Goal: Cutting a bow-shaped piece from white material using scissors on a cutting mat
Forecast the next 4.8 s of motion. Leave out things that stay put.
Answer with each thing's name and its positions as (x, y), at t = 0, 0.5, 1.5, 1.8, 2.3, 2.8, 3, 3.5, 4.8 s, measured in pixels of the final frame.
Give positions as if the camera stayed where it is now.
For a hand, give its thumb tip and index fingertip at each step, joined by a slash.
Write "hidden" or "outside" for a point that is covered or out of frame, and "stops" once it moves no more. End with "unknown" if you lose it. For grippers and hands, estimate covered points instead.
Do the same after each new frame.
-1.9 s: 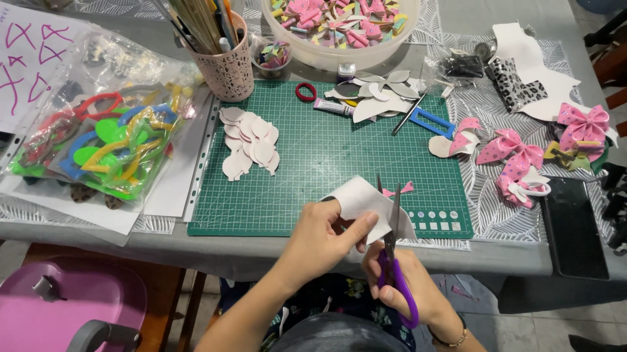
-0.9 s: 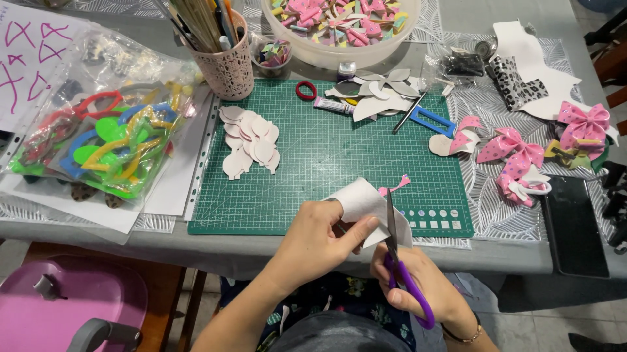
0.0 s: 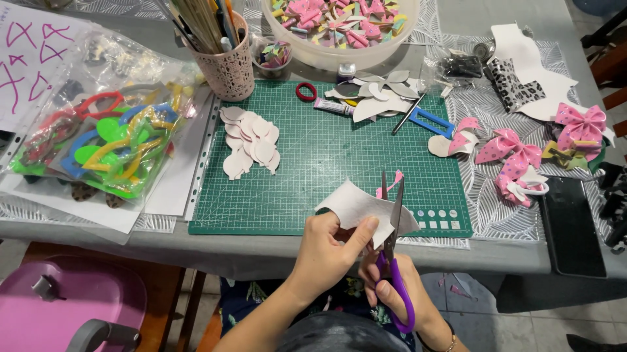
white material sheet: (364, 208) (364, 208) (362, 201) (352, 185) (357, 188) (365, 183) (366, 183) (370, 191) (376, 186)
left hand: (375, 222)/(368, 238) (378, 222)/(361, 244) (375, 222)/(362, 199) (375, 225)/(350, 207) (374, 224)/(354, 197) (375, 225)/(355, 172) (375, 226)/(352, 173) (372, 224)/(358, 170) (372, 229)/(363, 175)
right hand: (376, 284)/(378, 285) (381, 282)/(377, 279) (383, 284)/(385, 284) (385, 286)/(383, 279) (384, 284)/(390, 286) (388, 289)/(386, 279) (386, 287)/(390, 282) (384, 290)/(399, 286) (397, 297)/(394, 281)

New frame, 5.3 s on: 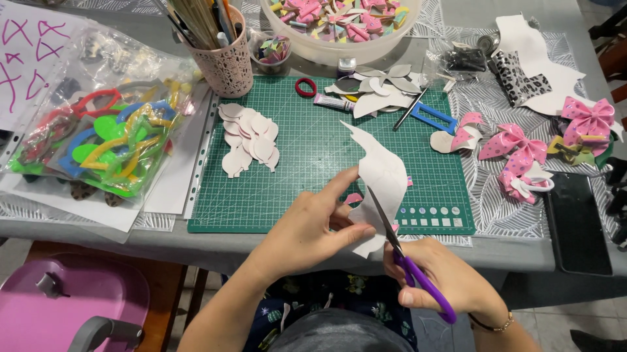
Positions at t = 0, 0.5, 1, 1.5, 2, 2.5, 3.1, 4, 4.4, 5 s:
white material sheet: (381, 186) (385, 188) (385, 186) (373, 183) (363, 178) (364, 179) (364, 183) (360, 198) (359, 199) (355, 185)
left hand: (370, 234)/(368, 172) (373, 236)/(373, 177) (372, 237)/(373, 176) (369, 222)/(364, 175) (367, 228)/(344, 169) (368, 228)/(346, 170) (373, 232)/(359, 198) (383, 221)/(378, 234) (380, 221)/(376, 233) (374, 220)/(351, 215)
right hand: (400, 300)/(402, 282) (401, 299)/(409, 278) (399, 298)/(418, 279) (381, 290)/(398, 282) (368, 283)/(370, 274) (367, 278)/(383, 281) (366, 279)/(385, 285) (370, 280)/(379, 273) (371, 278)/(381, 275) (370, 275)/(377, 269)

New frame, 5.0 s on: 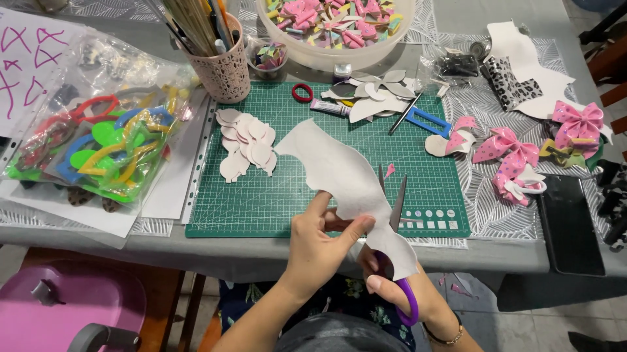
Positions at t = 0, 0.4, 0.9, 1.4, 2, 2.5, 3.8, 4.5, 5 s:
white material sheet: (352, 188) (351, 186) (354, 185) (358, 183) (361, 182) (367, 181) (378, 188) (382, 192) (385, 193)
left hand: (371, 222)/(348, 217) (368, 223)/(350, 213) (374, 223)/(347, 212) (374, 223)/(352, 203) (372, 222)/(352, 190) (372, 223)/(357, 179) (368, 227)/(363, 175) (368, 235)/(365, 175) (369, 237)/(374, 181)
right hand: (367, 277)/(375, 271) (369, 279)/(381, 278) (366, 282)/(374, 286) (369, 281)/(374, 290) (372, 280)/(383, 288) (371, 283)/(379, 276) (378, 289)/(396, 281) (385, 290)/(403, 278) (394, 286)/(414, 277)

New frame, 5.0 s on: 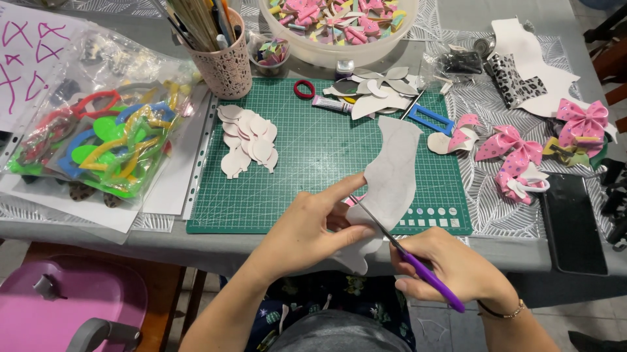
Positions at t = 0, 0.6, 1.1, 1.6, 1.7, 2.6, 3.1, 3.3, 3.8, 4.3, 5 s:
purple-handled scissors: (402, 250) (390, 247) (387, 244) (384, 240) (383, 240) (391, 239) (396, 232) (389, 229) (377, 250) (384, 242) (386, 242)
white material sheet: (387, 191) (381, 191) (379, 190) (398, 184) (398, 186) (400, 202) (386, 197) (384, 198) (367, 189) (365, 193) (365, 194)
left hand: (370, 234)/(376, 179) (371, 223)/(364, 167) (371, 223)/(363, 165) (367, 205)/(371, 212) (365, 204)/(364, 212) (366, 207)/(353, 220) (378, 227)/(380, 237) (383, 213)/(378, 230) (359, 194)/(335, 214) (361, 209)/(358, 227) (362, 210)/(357, 230)
right hand: (395, 284)/(415, 275) (366, 279)/(366, 274) (362, 271)/(370, 276) (358, 265)/(377, 266) (358, 268)/(380, 267) (373, 273)/(399, 270) (371, 258)/(388, 263) (361, 251)/(375, 257) (355, 277)/(366, 282) (373, 280)/(389, 275) (372, 278)/(388, 273)

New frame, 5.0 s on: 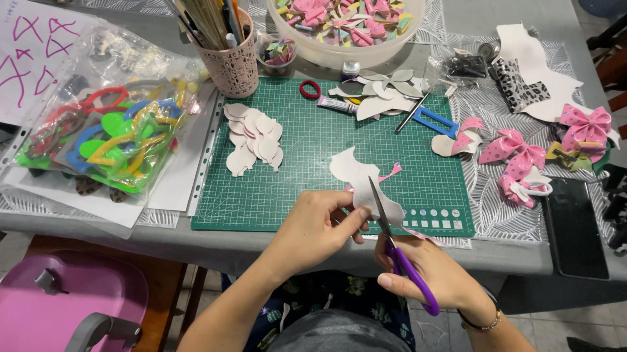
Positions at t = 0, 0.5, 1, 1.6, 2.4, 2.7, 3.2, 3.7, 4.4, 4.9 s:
left hand: (368, 210)/(362, 229) (368, 212)/(365, 229) (374, 210)/(363, 227) (379, 219)/(344, 244) (376, 217)/(354, 244) (377, 216)/(352, 242) (376, 218)/(354, 177) (373, 220)/(350, 172) (372, 220)/(355, 164) (372, 219)/(365, 161)

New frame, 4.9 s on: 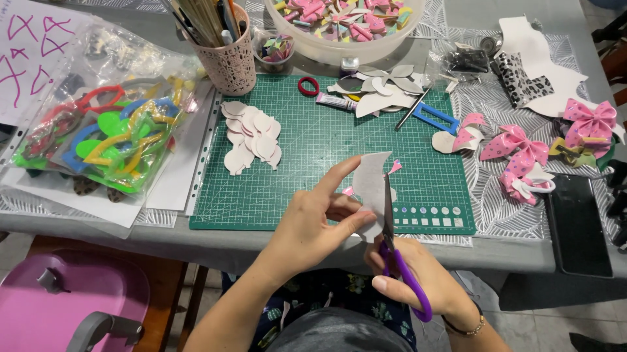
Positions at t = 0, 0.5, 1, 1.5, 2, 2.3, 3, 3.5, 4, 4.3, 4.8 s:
white material sheet: (370, 192) (376, 194) (384, 191) (384, 192) (386, 194) (387, 197) (386, 198) (378, 205) stops
left hand: (371, 218)/(364, 159) (372, 222)/(373, 157) (377, 212)/(370, 215) (374, 214)/(371, 226) (372, 215)/(370, 222) (371, 218)/(376, 224) (370, 215)/(372, 219) (375, 218)/(373, 227) (372, 220)/(369, 227) (370, 209)/(370, 218) (372, 213)/(375, 219)
right hand: (371, 280)/(393, 271) (375, 280)/(397, 277) (373, 274)/(395, 273) (372, 276)/(396, 270) (378, 279)/(400, 274) (380, 279)/(395, 269) (384, 276)/(406, 268) (368, 279)/(388, 274) (362, 273)/(384, 272) stops

